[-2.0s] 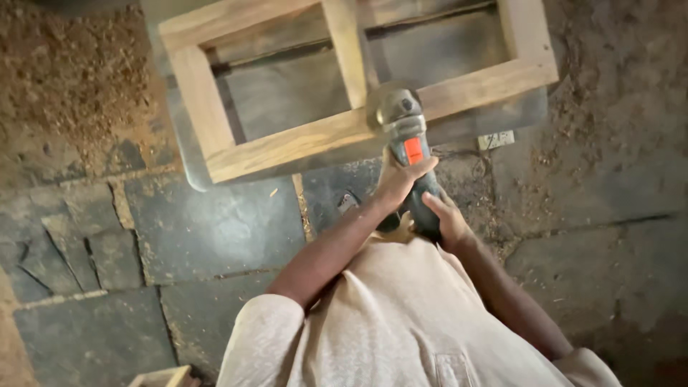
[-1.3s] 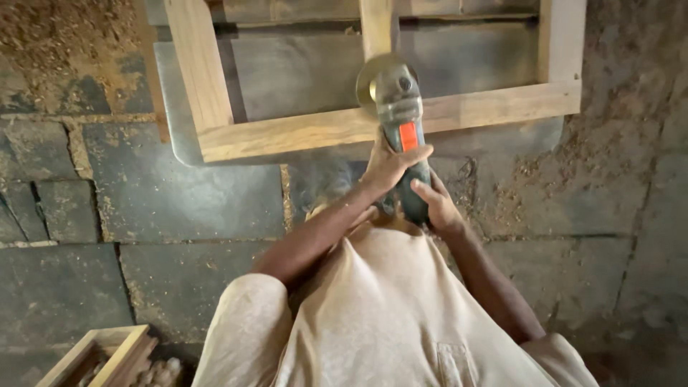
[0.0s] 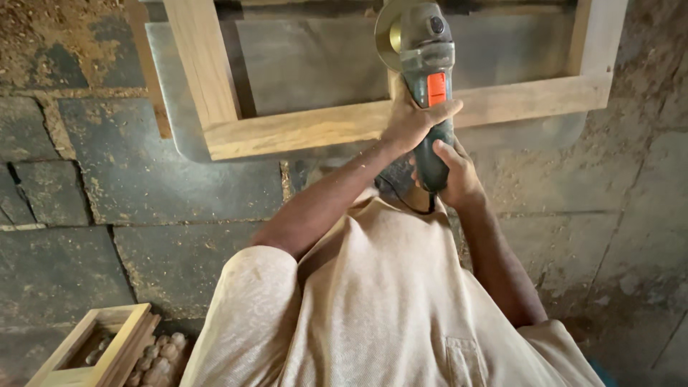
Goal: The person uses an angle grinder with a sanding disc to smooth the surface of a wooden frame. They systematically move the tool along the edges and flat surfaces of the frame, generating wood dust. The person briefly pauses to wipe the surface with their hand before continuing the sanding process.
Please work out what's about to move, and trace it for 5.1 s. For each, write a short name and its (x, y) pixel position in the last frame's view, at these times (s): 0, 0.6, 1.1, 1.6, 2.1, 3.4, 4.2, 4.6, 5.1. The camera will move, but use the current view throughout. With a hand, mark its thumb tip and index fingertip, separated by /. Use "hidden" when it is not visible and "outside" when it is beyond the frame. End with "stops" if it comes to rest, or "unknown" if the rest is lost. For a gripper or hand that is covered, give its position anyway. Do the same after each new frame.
angle grinder with orange switch: (433, 94) (443, 114) (458, 150) (442, 76) (451, 84) (463, 164) (455, 59) (439, 86) (448, 119)
left hand: (456, 104)/(431, 75) (464, 125)/(438, 95) (478, 166)/(449, 123) (468, 89)/(444, 57) (472, 100)/(449, 72) (483, 179)/(459, 136) (477, 76)/(464, 61) (461, 99)/(441, 73) (470, 132)/(446, 95)
right hand: (439, 142)/(425, 137) (447, 162)/(433, 152) (453, 198)/(445, 183) (444, 131)/(434, 114) (450, 138)/(438, 126) (455, 207)/(447, 193) (453, 121)/(441, 109) (441, 140)/(429, 130) (447, 170)/(436, 159)

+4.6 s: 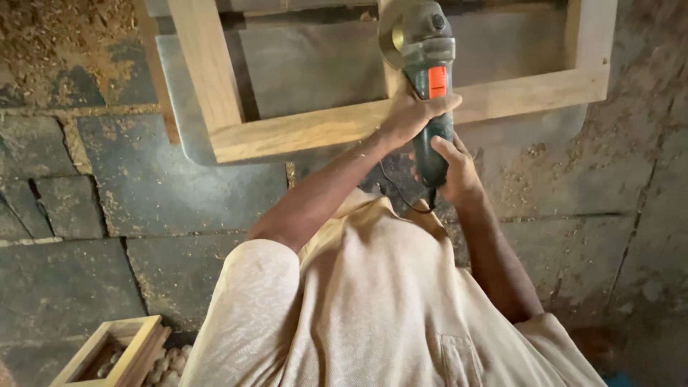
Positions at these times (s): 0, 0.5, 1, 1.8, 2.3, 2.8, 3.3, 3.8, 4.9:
angle grinder with orange switch: (434, 86) (445, 118) (446, 137) (416, 72) (416, 126) (465, 152) (432, 66) (423, 52) (415, 116)
left hand: (455, 98)/(435, 74) (466, 130)/(442, 95) (467, 151)/(448, 117) (437, 84)/(409, 61) (436, 134)/(410, 108) (483, 169)/(455, 133) (457, 80)/(436, 53) (446, 59)/(422, 38) (436, 127)/(414, 102)
right hand: (438, 139)/(427, 130) (446, 169)/(435, 159) (444, 184)/(436, 169) (421, 128)/(412, 118) (421, 174)/(414, 159) (460, 202)/(445, 190) (438, 121)/(424, 113) (426, 105)/(414, 97) (424, 164)/(414, 151)

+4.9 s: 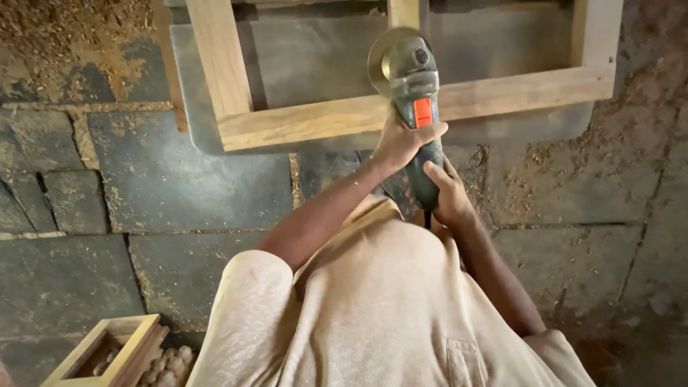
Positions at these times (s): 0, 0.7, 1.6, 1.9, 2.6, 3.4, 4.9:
angle grinder with orange switch: (420, 116) (434, 142) (445, 93) (447, 112) (460, 167) (444, 42) (427, 148)
left hand: (441, 127)/(419, 102) (456, 152)/(426, 123) (468, 101)/(446, 75) (467, 123)/(445, 96) (480, 182)/(453, 140) (466, 48)/(447, 29) (448, 159)/(419, 130)
right hand: (429, 164)/(418, 151) (441, 189)/(433, 171) (451, 143)/(437, 136) (450, 163)/(437, 155) (459, 214)/(450, 194) (446, 96)/(433, 87) (435, 197)/(427, 178)

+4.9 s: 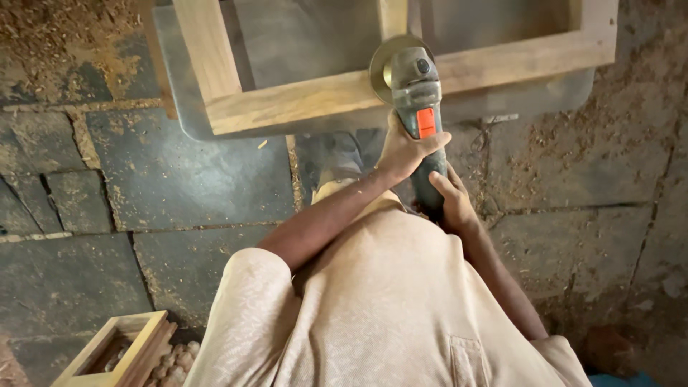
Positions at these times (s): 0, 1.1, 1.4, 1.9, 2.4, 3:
angle grinder with orange switch: (424, 126) (417, 71) (427, 17) (403, 39) (406, 97) (425, 92)
left hand: (445, 136)/(415, 108) (438, 77)/(412, 53) (451, 21)/(436, 10) (427, 45)/(394, 30) (429, 104)/(402, 82) (449, 100)/(421, 70)
right hand: (433, 175)/(425, 157) (427, 123)/(417, 112) (435, 72)/(422, 68) (417, 95)/(408, 87) (419, 148)/(410, 134) (438, 145)/(429, 129)

